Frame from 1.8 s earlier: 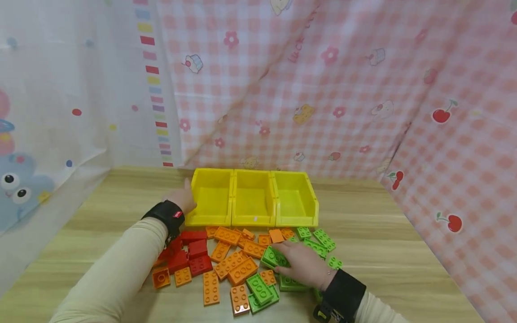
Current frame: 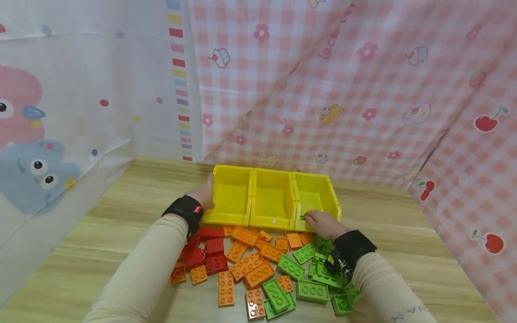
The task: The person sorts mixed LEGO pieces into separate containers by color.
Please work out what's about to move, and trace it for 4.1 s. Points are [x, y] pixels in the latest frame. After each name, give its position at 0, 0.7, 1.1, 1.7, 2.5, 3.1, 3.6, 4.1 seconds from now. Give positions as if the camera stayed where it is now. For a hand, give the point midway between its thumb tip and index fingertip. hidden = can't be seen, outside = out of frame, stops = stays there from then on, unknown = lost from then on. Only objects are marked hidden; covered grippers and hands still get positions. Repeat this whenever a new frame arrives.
green rectangular brick: [291, 266] [291, 266] [288, 262] [289, 251] [305, 209] [304, 215] [304, 215] [308, 213]
right hand: [301, 215] [296, 219] [283, 262] [282, 251] [299, 208] [297, 211] [299, 211] [310, 231]

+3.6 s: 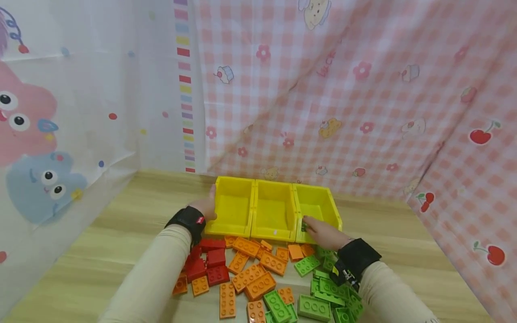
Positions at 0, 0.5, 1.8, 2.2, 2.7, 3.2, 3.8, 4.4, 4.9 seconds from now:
small green square brick: hidden hidden [334, 275] [336, 265] [309, 209] [305, 209] [304, 213] stops
right hand: [300, 220] [311, 240] [324, 278] [323, 264] [310, 207] [301, 206] [297, 213] [314, 223] [332, 263]

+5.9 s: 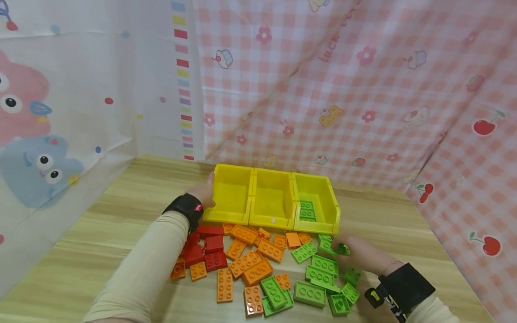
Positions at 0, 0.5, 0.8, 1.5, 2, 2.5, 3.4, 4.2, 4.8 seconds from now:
small green square brick: [343, 249] [308, 203] [304, 196] stops
green rectangular brick: [325, 265] [325, 265] [325, 265] [325, 265] [325, 265] [325, 265] [323, 264] [326, 257] [323, 209]
right hand: [328, 250] [312, 210] [306, 198] [300, 197] [298, 201] [321, 223] [325, 264] [326, 258] [321, 215]

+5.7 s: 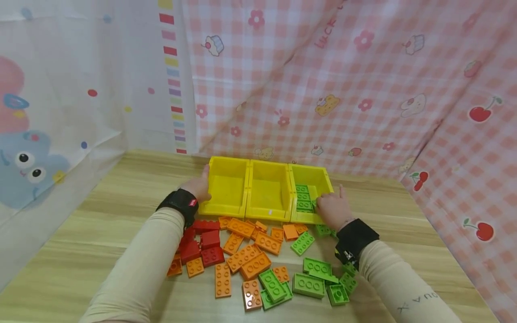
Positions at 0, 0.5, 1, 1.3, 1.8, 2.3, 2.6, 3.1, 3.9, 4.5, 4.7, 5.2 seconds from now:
green rectangular brick: [303, 243] [303, 243] [300, 246] [301, 247] [301, 249] [306, 227] [315, 196] [320, 191] [314, 192] stops
right hand: [315, 208] [311, 209] [296, 247] [295, 247] [295, 249] [295, 226] [312, 197] [317, 191] [318, 196] [316, 201] [316, 202] [309, 230]

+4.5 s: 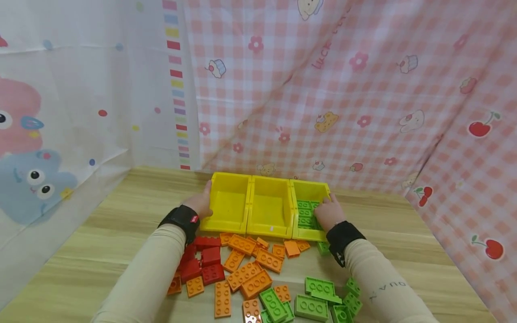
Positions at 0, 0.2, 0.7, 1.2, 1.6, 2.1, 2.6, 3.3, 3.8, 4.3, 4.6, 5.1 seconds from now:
green rectangular brick: [320, 287] [320, 287] [320, 287] [316, 283] [316, 273] [316, 222] [311, 222] [307, 222] [307, 222] [307, 222] hidden hidden
thin green rectangular brick: [326, 297] [326, 297] [326, 297] [326, 297] [326, 297] [326, 297] [326, 297] [326, 297] [321, 293] [317, 283] [314, 235] [303, 208]
right hand: [318, 215] [318, 216] [310, 245] [315, 281] [312, 275] [310, 224] [304, 222] [307, 251] [318, 290] [312, 271] [312, 229] [302, 207]

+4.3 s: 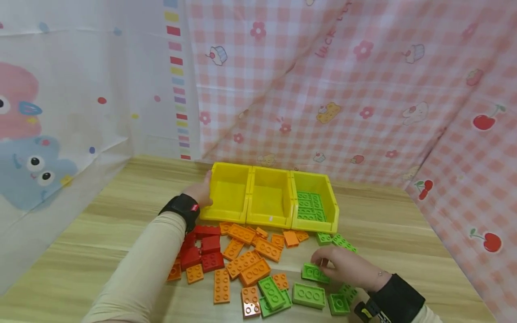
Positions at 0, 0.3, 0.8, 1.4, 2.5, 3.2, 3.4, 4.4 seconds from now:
thin green rectangular brick: [315, 274] [313, 227] [303, 200] [302, 201] [306, 201] [306, 201] [306, 201] hidden
green rectangular brick: [309, 294] [309, 294] [309, 294] [309, 294] [309, 294] [309, 278] [313, 275] [307, 199]
right hand: [311, 262] [312, 221] [301, 199] [298, 202] [298, 264] [303, 278] [303, 272] [306, 197]

